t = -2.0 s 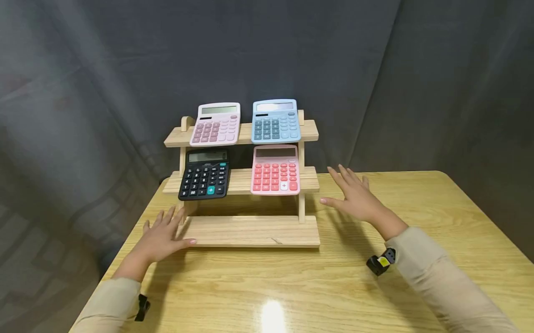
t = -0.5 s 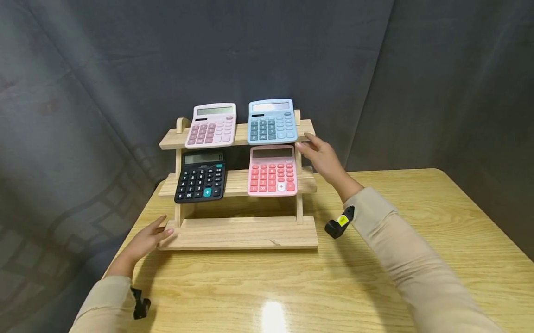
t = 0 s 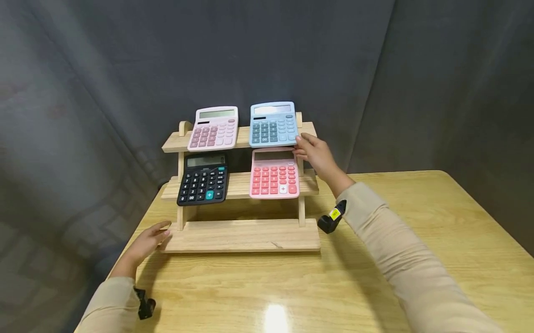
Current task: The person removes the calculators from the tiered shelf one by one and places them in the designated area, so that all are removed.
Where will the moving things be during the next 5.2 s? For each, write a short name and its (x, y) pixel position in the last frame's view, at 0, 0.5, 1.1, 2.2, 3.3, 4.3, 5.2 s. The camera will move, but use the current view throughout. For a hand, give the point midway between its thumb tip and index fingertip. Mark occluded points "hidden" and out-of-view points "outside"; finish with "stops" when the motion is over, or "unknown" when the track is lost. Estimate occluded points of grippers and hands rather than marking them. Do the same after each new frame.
light blue calculator: (274, 124) (273, 124) (273, 124) (291, 124) (341, 146) (364, 168) (354, 184)
right hand: (302, 133) (300, 132) (300, 134) (323, 138) (379, 163) (403, 188) (388, 199)

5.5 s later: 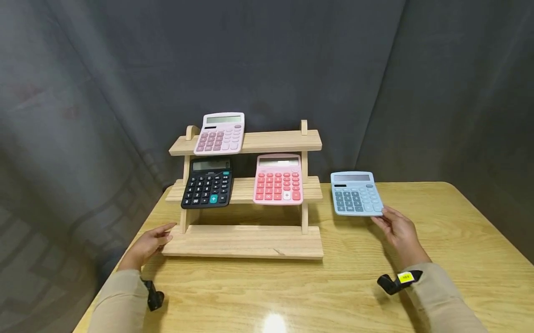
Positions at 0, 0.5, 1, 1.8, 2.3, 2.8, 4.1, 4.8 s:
light blue calculator: (355, 193) (348, 194) (346, 196) stops
right hand: (388, 208) (379, 207) (375, 208) (377, 208) (374, 211) (379, 210) (355, 184) (326, 170)

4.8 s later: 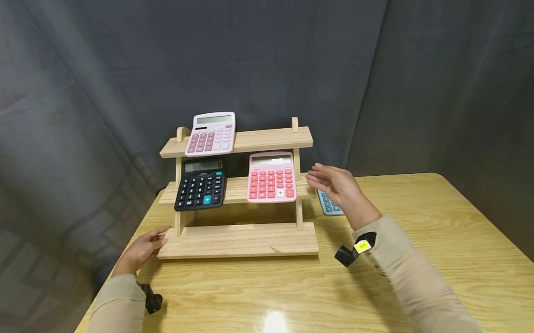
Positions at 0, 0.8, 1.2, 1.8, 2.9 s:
right hand: (318, 165) (291, 160) (275, 157) (255, 149) (231, 145)

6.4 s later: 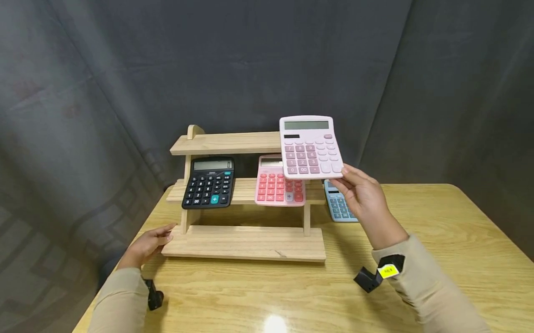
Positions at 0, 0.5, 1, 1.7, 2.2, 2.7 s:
pale pink calculator with mauve keys: (310, 147) (343, 155) (367, 170) (392, 185) (396, 192) (400, 197)
right hand: (344, 164) (380, 175) unknown

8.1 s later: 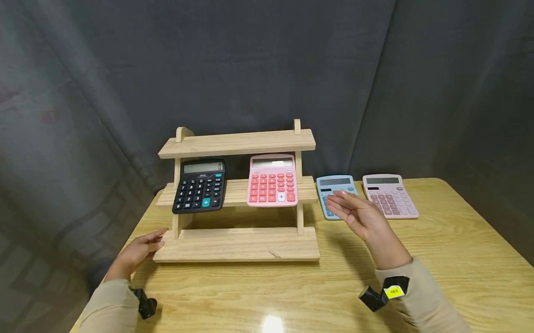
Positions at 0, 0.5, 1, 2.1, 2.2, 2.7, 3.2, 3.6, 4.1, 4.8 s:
pink calculator with coral keys: (272, 180) (272, 180) (272, 180) (272, 181) (272, 181) (272, 180) (271, 182) (273, 183) (285, 191) (311, 199)
right hand: (343, 193) (326, 199) (312, 202) (299, 196) (299, 195) (299, 196) (298, 196) (302, 197) (318, 206) (345, 218)

